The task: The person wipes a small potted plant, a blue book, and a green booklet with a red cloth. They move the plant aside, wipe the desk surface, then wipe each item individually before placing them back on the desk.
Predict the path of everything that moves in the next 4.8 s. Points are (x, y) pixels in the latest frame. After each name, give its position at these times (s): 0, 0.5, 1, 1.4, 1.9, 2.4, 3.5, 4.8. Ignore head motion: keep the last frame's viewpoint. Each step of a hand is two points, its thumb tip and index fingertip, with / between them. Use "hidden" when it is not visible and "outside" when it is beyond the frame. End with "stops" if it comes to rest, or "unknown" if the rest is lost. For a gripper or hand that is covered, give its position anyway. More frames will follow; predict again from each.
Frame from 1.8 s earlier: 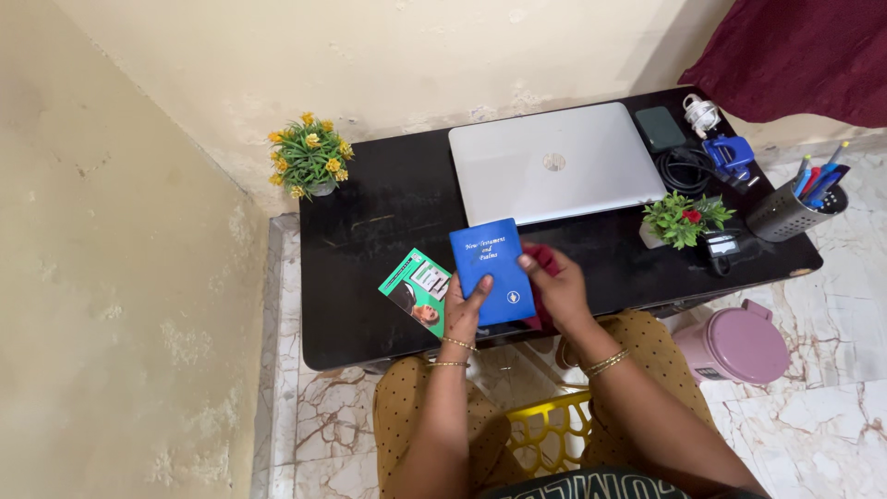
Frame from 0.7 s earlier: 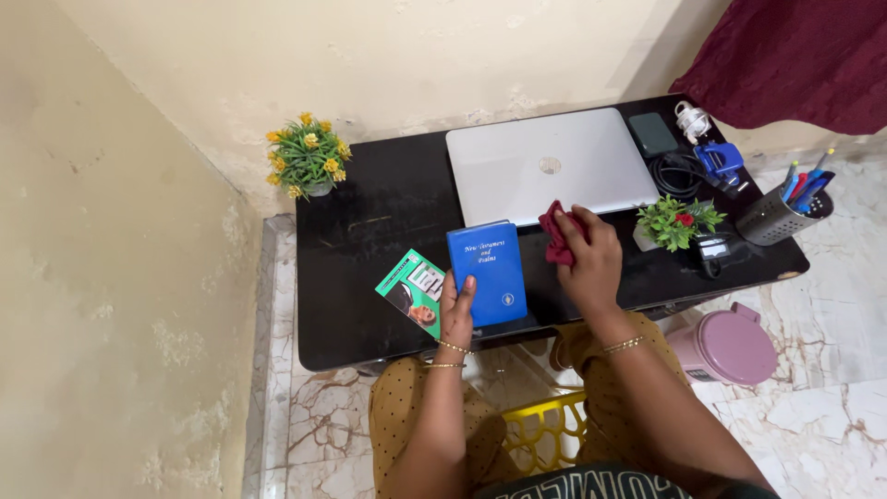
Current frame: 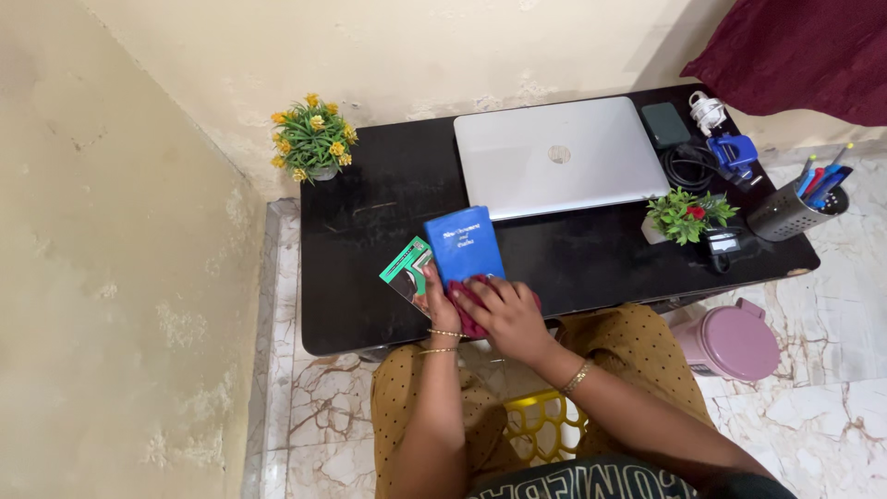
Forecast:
small blue book: (468, 261) (453, 252) (495, 255) (504, 261) (537, 259) (526, 255) (533, 264) (533, 264)
green booklet: (424, 281) (424, 281) (424, 281) (424, 281) (424, 281) (424, 281) (425, 290) (475, 279)
red cloth: (480, 309) (501, 287) (487, 280) (595, 248) (599, 239) (594, 239) (583, 259) (561, 280)
left hand: (422, 270)/(444, 250) (428, 261)/(440, 249) (457, 269)/(478, 266) (472, 265)/(486, 263) (524, 262)/(517, 259) (509, 256)/(490, 259) (448, 316)/(449, 270) (438, 276)/(464, 258)
right hand: (477, 319)/(457, 289) (503, 300)/(489, 272) (495, 293)/(476, 264) (595, 242)/(597, 224) (599, 226)/(604, 210) (597, 223)/(598, 207) (581, 244)/(574, 234) (562, 256)/(546, 250)

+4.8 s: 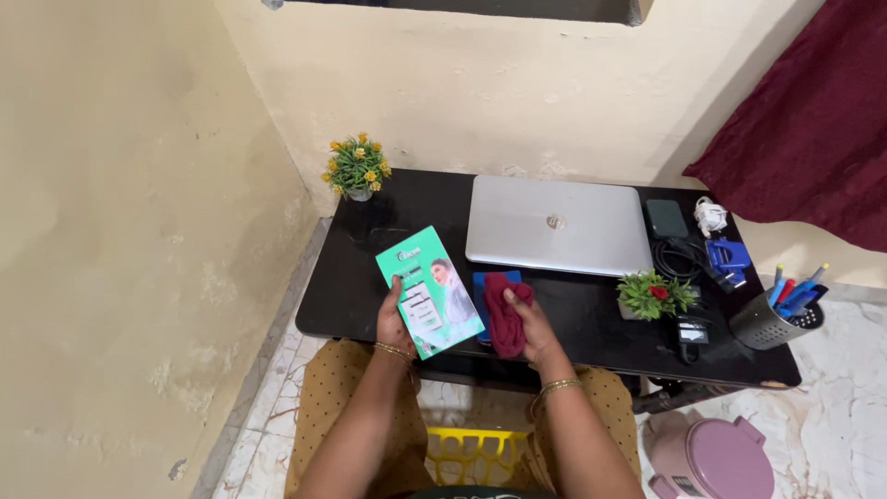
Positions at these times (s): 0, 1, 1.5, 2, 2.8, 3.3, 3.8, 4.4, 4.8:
green booklet: (430, 292) (433, 294) (456, 303) (404, 278) (442, 292) (452, 300) (467, 316) (463, 313) (400, 271)
red cloth: (506, 315) (504, 286) (470, 282) (414, 323) (434, 308) (497, 276) (489, 279) (447, 293) (434, 313)
left hand: (394, 276)/(422, 271) (396, 280)/(437, 273) (426, 285)/(466, 286) (366, 276)/(400, 263) (413, 285)/(447, 282) (432, 286)/(456, 283) (455, 300)/(475, 301) (437, 297)/(463, 298) (356, 273)/(384, 255)
right hand: (508, 292)/(501, 288) (495, 282)/(506, 271) (466, 291)/(468, 264) (418, 339)/(409, 310) (437, 325)/(421, 289) (496, 289)/(492, 258) (488, 294)/(487, 267) (449, 308)/(441, 279) (445, 327)/(428, 300)

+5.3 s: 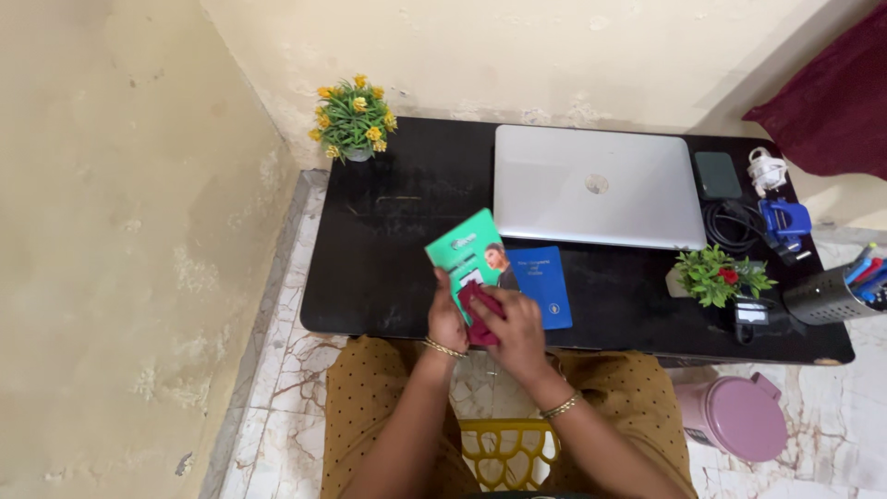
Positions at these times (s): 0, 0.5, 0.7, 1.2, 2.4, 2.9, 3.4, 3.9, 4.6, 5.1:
green booklet: (475, 269) (495, 292) (490, 292) (500, 296) (454, 272) (446, 268) (507, 310) (497, 301) (446, 271) (478, 283)
red cloth: (481, 313) (551, 271) (526, 292) (553, 269) (512, 322) (474, 327) (558, 276) (501, 302) (463, 362) (556, 285)
left hand: (434, 271)/(469, 258) (465, 280)/(489, 270) (474, 281)/(489, 278) (475, 293)/(491, 291) (405, 264)/(425, 250) (423, 278)/(468, 247) (486, 306)/(520, 305) (460, 292)/(508, 291) (389, 275)/(464, 239) (418, 261)/(501, 253)
right hand: (488, 332)/(475, 299) (541, 279)/(547, 254) (523, 302)/(524, 279) (552, 287)/(555, 256) (503, 306)/(497, 288) (467, 346)/(470, 307) (553, 278)/(562, 250) (498, 318)/(496, 281) (461, 375)/(445, 347) (561, 268)/(556, 262)

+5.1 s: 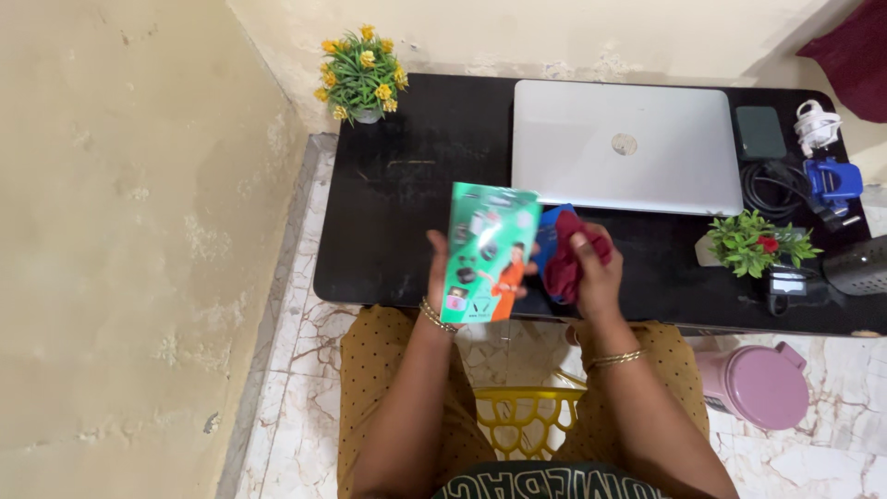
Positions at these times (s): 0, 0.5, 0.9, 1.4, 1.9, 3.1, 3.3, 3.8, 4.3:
green booklet: (489, 252) (518, 263) (528, 245) (526, 247) (522, 249) (526, 254) (521, 248) (513, 240) (497, 230)
red cloth: (571, 255) (583, 263) (587, 265) (600, 238) (539, 260) (594, 238) (590, 239) (568, 249) (527, 266)
left hand: (426, 229)/(514, 222) (453, 230)/(540, 245) (505, 271)/(506, 249) (508, 278)/(508, 235) (504, 279)/(500, 234) (509, 281)/(516, 260) (503, 280)/(508, 253) (494, 275)/(505, 247) (479, 264)/(485, 241)
right hand: (577, 237)/(572, 231) (570, 235)/(562, 232) (584, 233)/(580, 222) (590, 241)/(607, 215) (539, 279)/(539, 240) (587, 252)/(594, 222) (585, 251)/(591, 223) (566, 263)/(565, 231) (527, 284)/(521, 252)

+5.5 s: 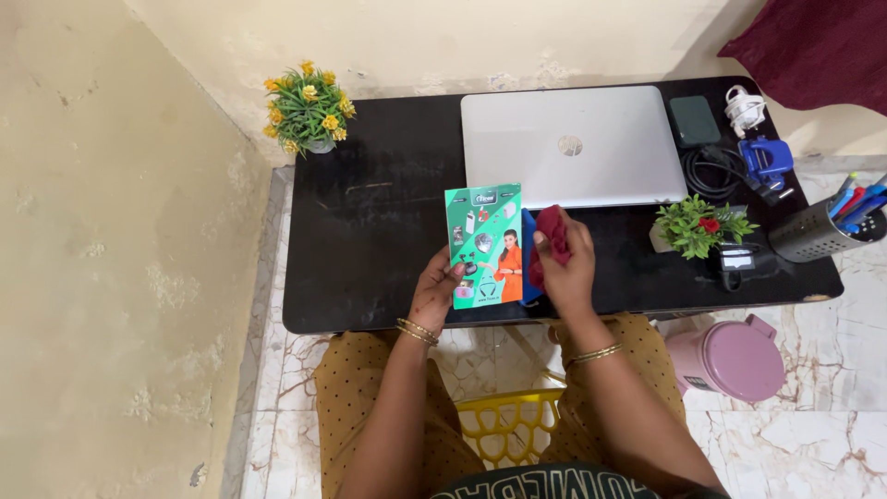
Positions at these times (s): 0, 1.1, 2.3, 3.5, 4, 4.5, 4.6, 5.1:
green booklet: (485, 247) (465, 236) (520, 268) (432, 221) (431, 225) (420, 255) (419, 259) (448, 264)
red cloth: (549, 244) (470, 300) (538, 252) (461, 306) (489, 296) (481, 311) (475, 322) (467, 331)
left hand: (465, 267)/(467, 243) (449, 261)/(447, 239) (501, 290)/(508, 270) (420, 253)/(418, 233) (416, 252)/(414, 233) (420, 259)/(408, 240) (421, 260)/(420, 238) (415, 262)/(472, 239)
right hand: (535, 237)/(550, 212) (467, 307)/(454, 273) (534, 262)/(534, 223) (460, 319)/(443, 284) (482, 280)/(480, 265) (468, 310)/(468, 292) (465, 323)/(456, 304) (455, 333)/(447, 308)

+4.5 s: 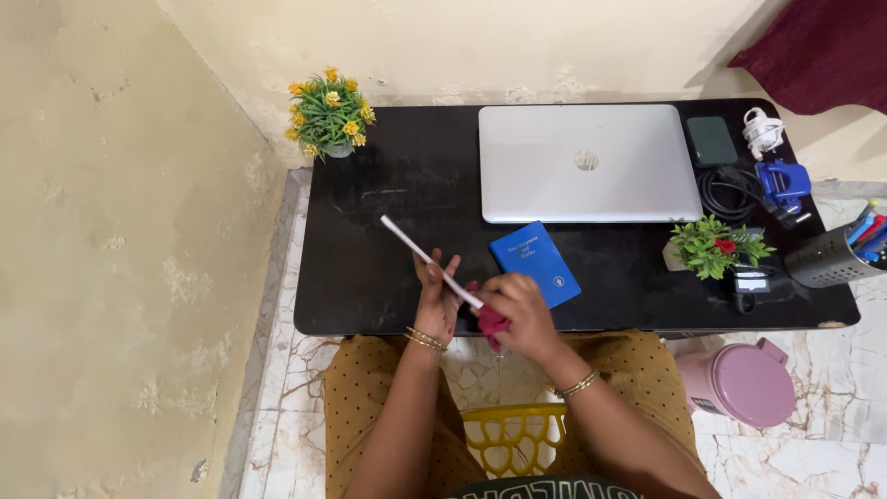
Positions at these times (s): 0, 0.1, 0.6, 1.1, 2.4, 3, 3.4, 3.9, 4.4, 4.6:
green booklet: (432, 262) (432, 265) (460, 272) (508, 287) (434, 254) (458, 255) (470, 257) (474, 255) (502, 232) (494, 228)
red cloth: (489, 320) (483, 332) (475, 340) (539, 280) (593, 245) (594, 263) (599, 271) stops
left hand: (432, 266)/(420, 247) (433, 267)/(432, 245) (428, 268)/(485, 249) (475, 285)/(504, 281) (391, 261)/(443, 219) (415, 260)/(438, 250) (429, 257)/(449, 250) (456, 263)/(452, 251) (430, 262)/(393, 245) (448, 262)/(420, 238)
right hand: (478, 319)/(479, 301) (474, 331)/(466, 312) (464, 341)/(458, 315) (533, 274)/(542, 247) (582, 244)/(593, 220) (569, 253)/(578, 227) (516, 279)/(508, 275) (510, 279)/(507, 265) (529, 263)/(527, 249) (522, 256)/(520, 244)

